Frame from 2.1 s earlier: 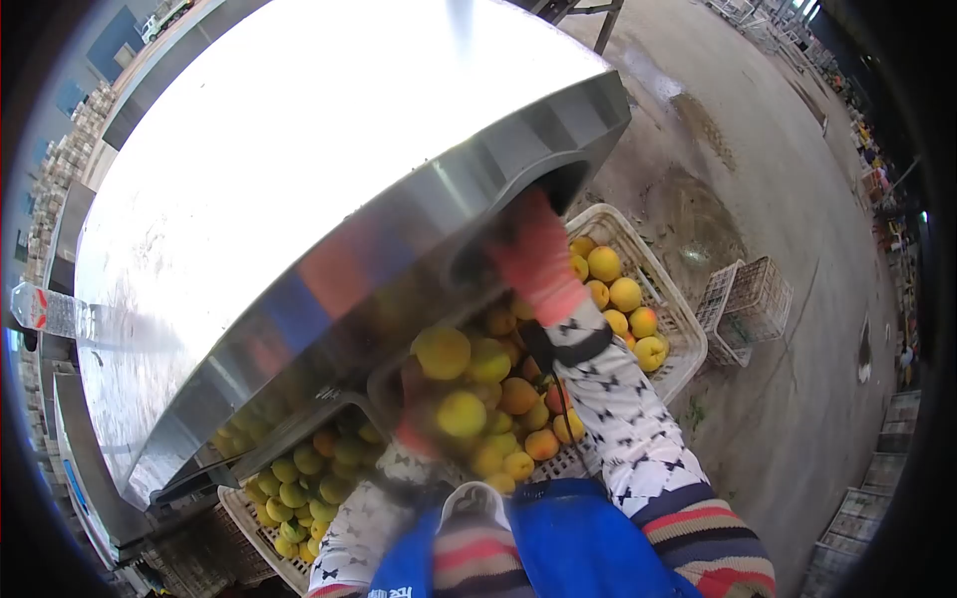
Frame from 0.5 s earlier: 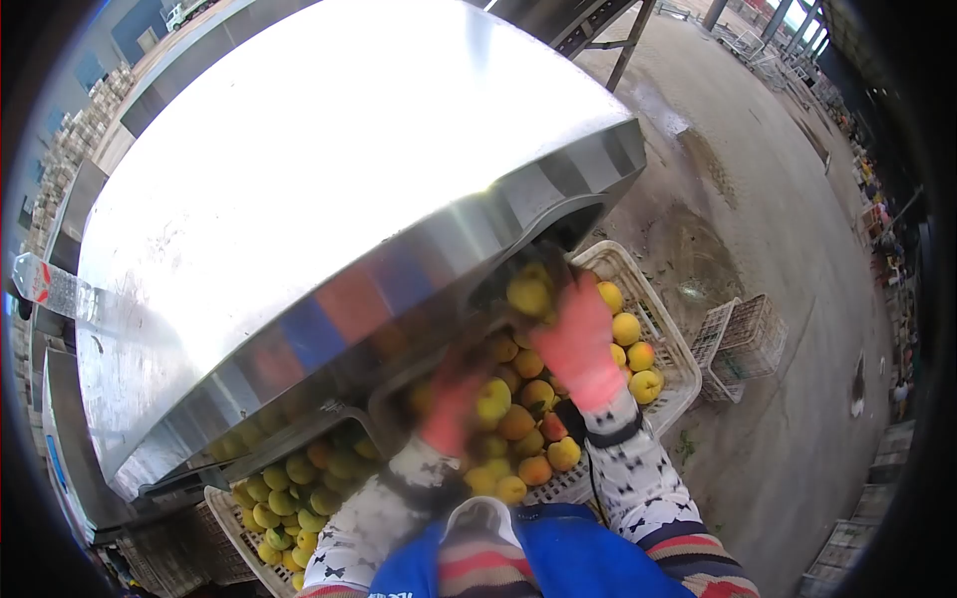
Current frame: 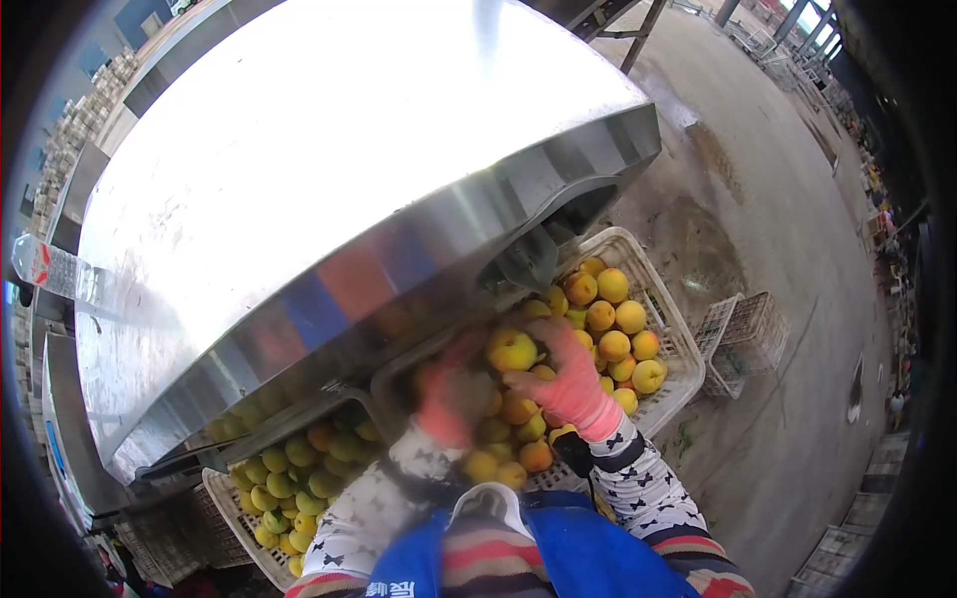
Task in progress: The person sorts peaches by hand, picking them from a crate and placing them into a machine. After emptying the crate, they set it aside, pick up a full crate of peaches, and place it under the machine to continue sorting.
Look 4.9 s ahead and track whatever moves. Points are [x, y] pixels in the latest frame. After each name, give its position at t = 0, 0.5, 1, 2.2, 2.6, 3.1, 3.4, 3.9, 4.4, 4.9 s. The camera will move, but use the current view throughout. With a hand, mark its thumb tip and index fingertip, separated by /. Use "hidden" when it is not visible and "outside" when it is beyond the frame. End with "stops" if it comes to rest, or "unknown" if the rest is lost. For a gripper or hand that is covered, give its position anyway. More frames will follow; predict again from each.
yellow peach: [511, 350] [524, 264] hidden hidden hidden hidden hidden hidden hidden hidden
greenish-yellow peach: hidden hidden hidden hidden [510, 373] [499, 353] [522, 347] hidden hidden hidden
orange peach: hidden hidden hidden [505, 409] [484, 368] [453, 343] [463, 329] [476, 340] [531, 254] hidden
golden peach: hidden hidden hidden [473, 440] [480, 414] [469, 395] [477, 392] [486, 389] [484, 358] [500, 349]
left hand: [494, 376]/[492, 341] [495, 393]/[491, 360] [488, 409]/[490, 395] [508, 415]/[516, 409] [452, 367]/[493, 353] [421, 346]/[479, 338] [416, 333]/[505, 331] [476, 352]/[485, 331] [518, 357]/[500, 325] [508, 360]/[495, 328]
right hand: [507, 384]/[521, 315] [516, 269]/[531, 230] [521, 425]/[517, 393] [542, 390]/[550, 365] [549, 403]/[552, 334] [502, 251]/[530, 210] [526, 367]/[538, 307] [507, 299]/[525, 239] [510, 270]/[540, 239] [494, 377]/[508, 317]

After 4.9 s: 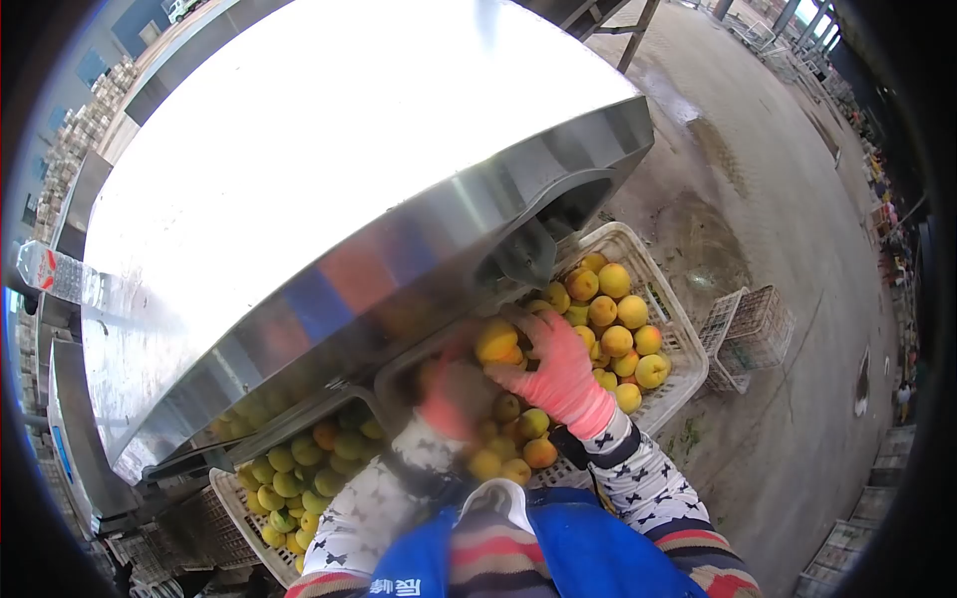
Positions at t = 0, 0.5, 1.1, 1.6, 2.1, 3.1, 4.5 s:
orange-yellow peach: hidden hidden hidden [555, 327] [535, 264] hidden hidden
golden peach: hidden hidden hidden hidden hidden [487, 410] [491, 346]
left hand: [508, 354]/[494, 323] [476, 377]/[464, 346] [437, 415]/[447, 384] [448, 422]/[445, 380] [431, 432]/[431, 407] [468, 374]/[493, 374] [516, 353]/[507, 326]
right hand: [493, 371]/[506, 312] [510, 243]/[528, 225] [510, 375]/[500, 357] [558, 357]/[567, 289] [530, 291]/[548, 223] [526, 285]/[558, 240] [501, 256]/[522, 222]

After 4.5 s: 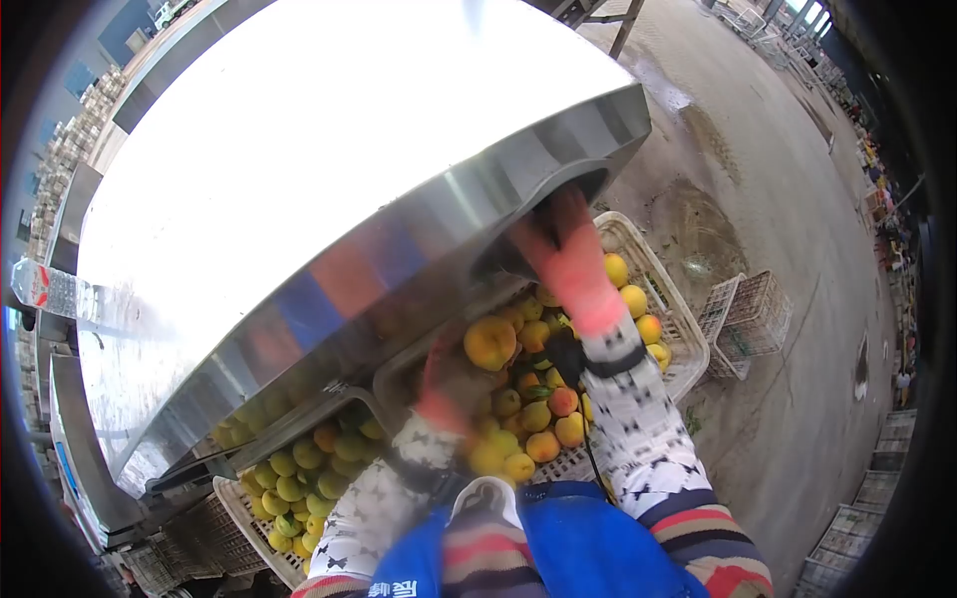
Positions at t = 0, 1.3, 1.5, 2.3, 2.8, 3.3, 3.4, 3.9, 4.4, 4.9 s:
yellow peach: hidden hidden hidden [542, 295] [517, 248] hidden hidden hidden hidden hidden
greenish-yellow peach: hidden hidden hidden [502, 337] [495, 329] [521, 321] [532, 275] hidden hidden hidden
orange-yellow peach: hidden hidden [532, 354] [500, 391] [499, 383] [508, 383] [514, 376] [507, 339] [516, 251] hidden
left hand: [516, 349]/[506, 321] [535, 358]/[543, 318] [539, 384]/[532, 345] [476, 333]/[518, 330] [484, 327]/[509, 315] [527, 358]/[517, 303] [536, 356]/[520, 298] [512, 358]/[501, 320] [476, 353]/[483, 342] [478, 387]/[488, 341]
right hand: [498, 251]/[518, 215] [556, 313]/[550, 274] [585, 320]/[584, 270] [566, 276]/[547, 246] [512, 273]/[543, 226] [524, 345]/[518, 273] [527, 309]/[537, 240] [505, 367]/[506, 294] [501, 264]/[536, 221] [624, 281]/[627, 252]

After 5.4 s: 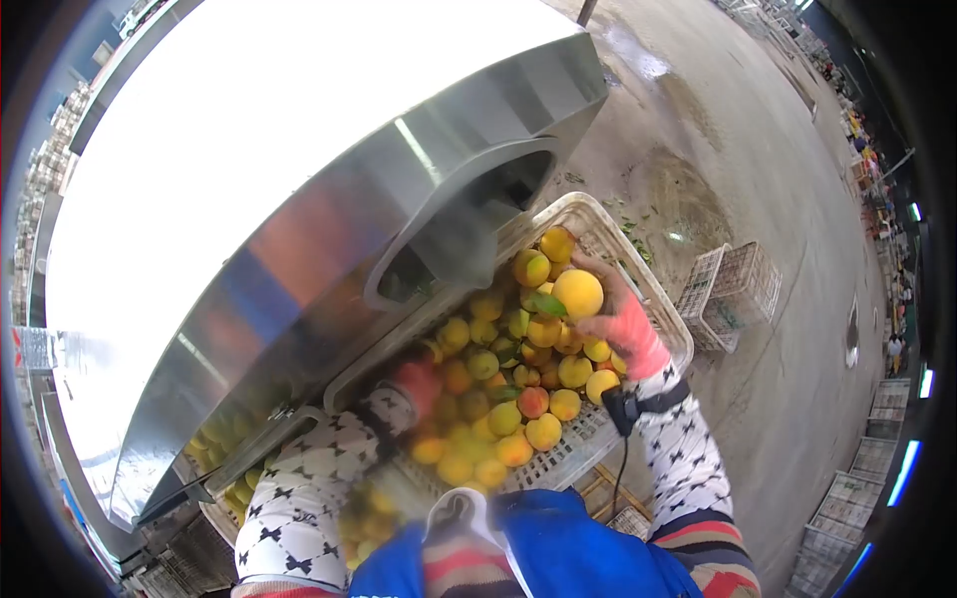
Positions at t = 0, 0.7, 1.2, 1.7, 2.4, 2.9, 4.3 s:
yellow peach with leaf: [577, 293] [457, 249] hidden hidden hidden hidden hidden
yellow peach: hidden hidden hidden hidden [447, 407] [442, 369] hidden
golden peach with red blush: hidden hidden hidden hidden [398, 398] [391, 371] [437, 372]
yellow peach: hidden hidden hidden hidden [412, 454] [417, 424] [438, 440]
left hand: [425, 409]/[429, 380] [445, 455]/[442, 423] [441, 489]/[447, 447] [430, 506]/[428, 468] [362, 399]/[442, 383] [379, 384]/[428, 376] [399, 349]/[482, 373]
right hand: [578, 324]/[573, 261] [440, 274]/[466, 214] [428, 231]/[457, 195] [556, 299]/[562, 280] [447, 298]/[459, 230] [426, 275]/[457, 200] [445, 395]/[433, 325]

